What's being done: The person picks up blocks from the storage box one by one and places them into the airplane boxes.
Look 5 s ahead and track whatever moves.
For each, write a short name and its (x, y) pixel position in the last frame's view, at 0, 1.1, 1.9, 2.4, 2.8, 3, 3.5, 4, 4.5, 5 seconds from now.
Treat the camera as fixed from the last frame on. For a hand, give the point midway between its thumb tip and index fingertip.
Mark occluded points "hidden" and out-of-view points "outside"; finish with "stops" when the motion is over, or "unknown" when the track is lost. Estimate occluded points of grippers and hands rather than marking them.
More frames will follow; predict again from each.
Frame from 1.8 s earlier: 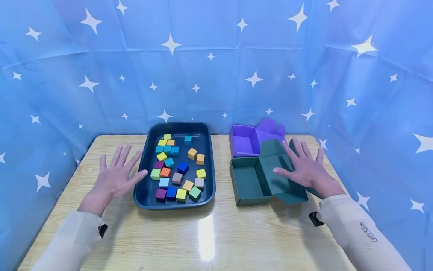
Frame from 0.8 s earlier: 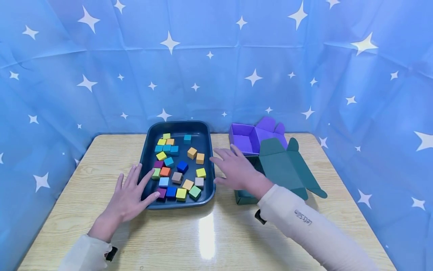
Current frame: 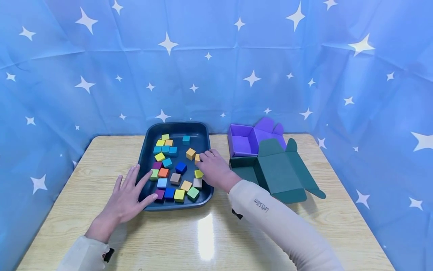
yellow block: (199, 174) (197, 174) (196, 172) (201, 163) (224, 156) (234, 159) (235, 165) (233, 170) stops
right hand: (205, 172) (203, 173) (203, 170) (208, 163) (229, 157) (240, 159) (244, 166) (242, 170) (241, 171) (227, 161)

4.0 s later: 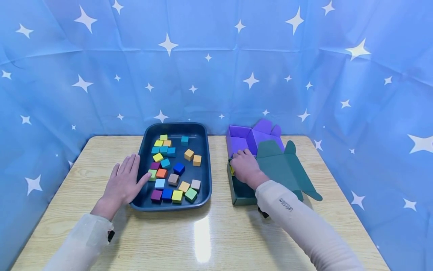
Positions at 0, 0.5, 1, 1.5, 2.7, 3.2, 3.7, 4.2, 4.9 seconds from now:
pale beige block: (196, 184) (196, 184) (196, 184) (196, 184) (193, 184) (196, 168) (220, 157) (241, 164) (240, 171)
right hand: (240, 171) (240, 172) (226, 162) (202, 178) (198, 181) (204, 169) (228, 159) (247, 165) (248, 170)

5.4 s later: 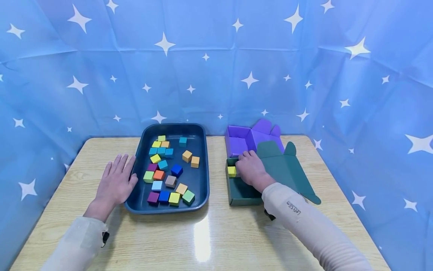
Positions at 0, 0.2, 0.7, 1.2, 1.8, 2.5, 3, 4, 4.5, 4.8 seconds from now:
light green block: (188, 197) (188, 197) (188, 197) (188, 197) (186, 195) (192, 183) (212, 162) (247, 165) (247, 166) (246, 170)
right hand: (247, 172) (247, 171) (234, 164) (198, 186) (194, 200) (201, 189) (219, 163) (254, 168) (258, 168) (259, 168)

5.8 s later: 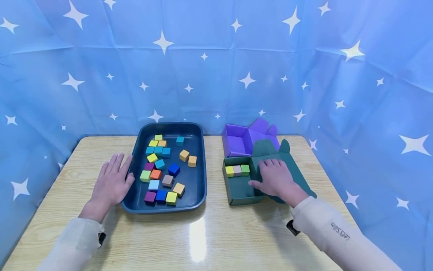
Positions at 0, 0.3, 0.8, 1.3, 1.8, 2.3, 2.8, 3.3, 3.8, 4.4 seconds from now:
dark green cardboard box: (259, 177) (260, 177) (254, 179) (249, 181) stops

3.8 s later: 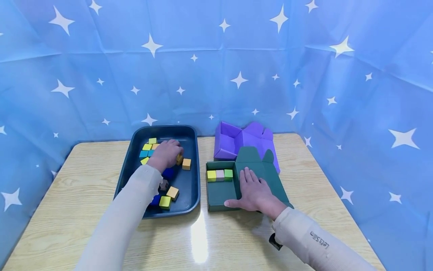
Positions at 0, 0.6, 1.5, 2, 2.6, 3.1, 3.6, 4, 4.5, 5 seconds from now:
light orange block: (179, 159) (178, 150) (215, 175) (214, 182) stops
left hand: (185, 157) (184, 151) (221, 175) (220, 180) (219, 179) (215, 171) (191, 157) (192, 162) (191, 163) (192, 157)

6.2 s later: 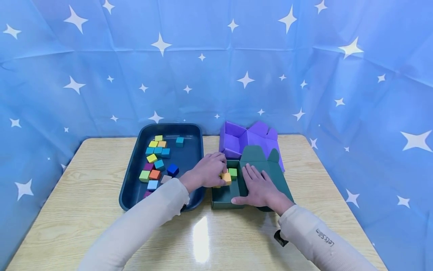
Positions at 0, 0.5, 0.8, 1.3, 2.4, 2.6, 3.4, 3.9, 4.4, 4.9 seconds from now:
dark blue block: (173, 170) (173, 170) (173, 170) (173, 170) (173, 170) (173, 170) (174, 170) (180, 160) (197, 160) (219, 165)
left hand: (231, 179) (231, 180) (231, 179) (229, 179) (179, 168) (179, 169) (180, 169) (185, 160) (203, 161) (225, 167)

